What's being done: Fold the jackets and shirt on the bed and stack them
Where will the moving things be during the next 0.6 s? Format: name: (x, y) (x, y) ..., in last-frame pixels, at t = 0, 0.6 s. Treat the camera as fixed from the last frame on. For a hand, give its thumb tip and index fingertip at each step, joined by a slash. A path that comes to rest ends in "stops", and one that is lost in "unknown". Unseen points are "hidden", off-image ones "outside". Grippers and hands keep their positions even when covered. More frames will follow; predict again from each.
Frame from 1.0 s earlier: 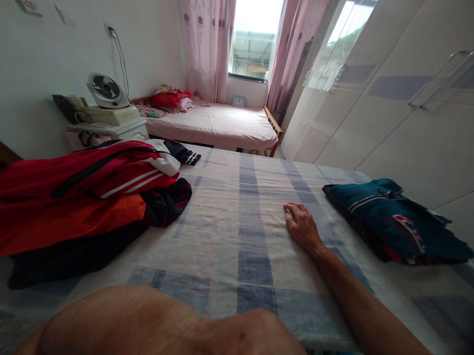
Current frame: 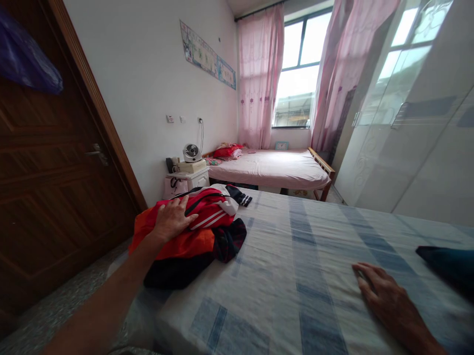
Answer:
red, white and navy jacket: (201, 208) (256, 205)
left hand: (197, 212)/(190, 199) (263, 184)/(272, 170)

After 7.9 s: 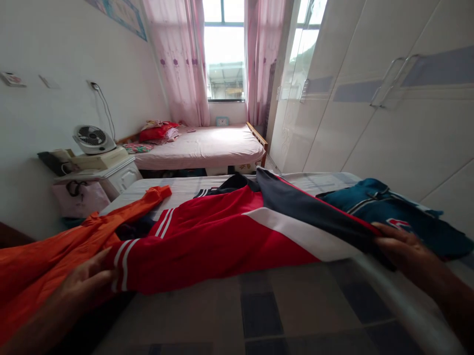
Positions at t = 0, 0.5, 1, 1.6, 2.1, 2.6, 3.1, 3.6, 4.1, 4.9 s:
red, white and navy jacket: (244, 232) (246, 243) (241, 249) (233, 251) (232, 249) (234, 244) (245, 232) (254, 230) (250, 234) (237, 249)
left hand: (125, 262)/(133, 246) (142, 259)/(140, 249) (138, 254)/(137, 240) (160, 233)/(165, 227) (171, 218)/(171, 220) (177, 208)/(180, 207) (231, 204)/(234, 202) (283, 178)/(281, 178) (209, 225)/(208, 233) (186, 298)/(187, 292)
right hand: (373, 240)/(362, 232) (370, 252)/(362, 245) (357, 257)/(356, 249) (292, 251)/(286, 239) (293, 252)/(287, 239) (294, 251)/(286, 238) (294, 250)/(286, 237) (294, 250)/(285, 237) (297, 252)/(287, 240) (318, 242)/(309, 234)

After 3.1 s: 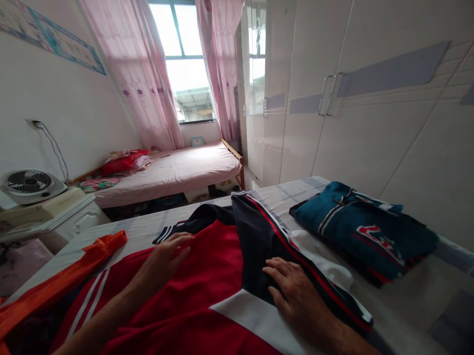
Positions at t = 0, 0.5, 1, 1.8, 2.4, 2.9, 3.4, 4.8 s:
red, white and navy jacket: (211, 281) (225, 272) (215, 283) (197, 314) (195, 320) (203, 310) (207, 292) (217, 311)
left hand: (190, 247)/(197, 241) (252, 198)/(251, 197) (157, 288)/(158, 299) outside outside/(69, 347) outside/(144, 330) (139, 260)/(144, 258) unknown
right hand: (272, 288)/(262, 272) (272, 290)/(261, 272) (276, 291)/(263, 276) (294, 274)/(284, 264) (316, 344)/(303, 344) (273, 339)/(257, 312) (251, 216)/(255, 212) (295, 254)/(284, 241)

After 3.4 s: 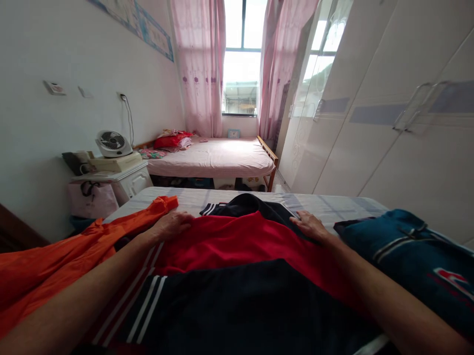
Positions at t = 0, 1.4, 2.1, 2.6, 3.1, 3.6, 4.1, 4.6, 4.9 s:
red, white and navy jacket: (241, 271) (251, 291) (248, 291) (261, 300) (254, 305) (252, 300) (243, 282) (247, 283) (256, 287)
right hand: (291, 218)/(294, 215) (347, 270)/(333, 252) (338, 271)/(332, 250) (347, 268)/(337, 262) (343, 269)/(328, 262) (330, 238)/(318, 234) (339, 217)/(336, 225) (337, 229)/(322, 223) (332, 250)/(326, 248)

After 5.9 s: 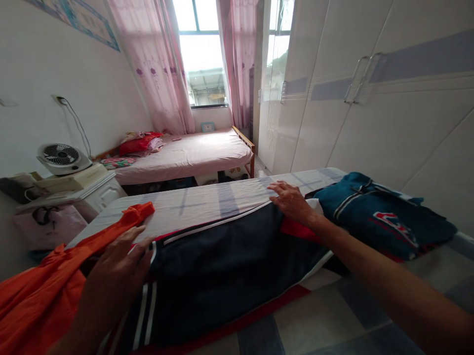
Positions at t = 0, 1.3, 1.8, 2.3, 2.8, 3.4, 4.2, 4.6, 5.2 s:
red, white and navy jacket: (226, 264) (239, 265) (230, 268) (205, 277) (165, 302) (169, 290) (235, 277) (236, 271) (233, 278)
right hand: (271, 199)/(267, 192) (338, 236)/(336, 234) unknown

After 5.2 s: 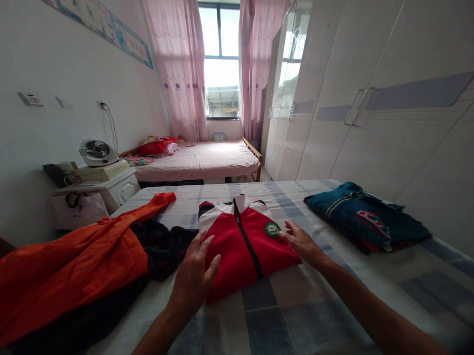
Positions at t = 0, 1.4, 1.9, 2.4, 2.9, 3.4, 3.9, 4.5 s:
red, white and navy jacket: (243, 245) (276, 230) (397, 159) (328, 201) stops
orange shirt: (74, 271) (74, 271) (74, 271) (74, 271) (66, 270) (92, 258) (116, 220) (228, 239)
right hand: (280, 231)/(282, 221) (313, 219)/(306, 215) (440, 169)/(436, 163) (437, 233)/(456, 224) (285, 230)/(284, 221) (283, 236)/(277, 230) stops

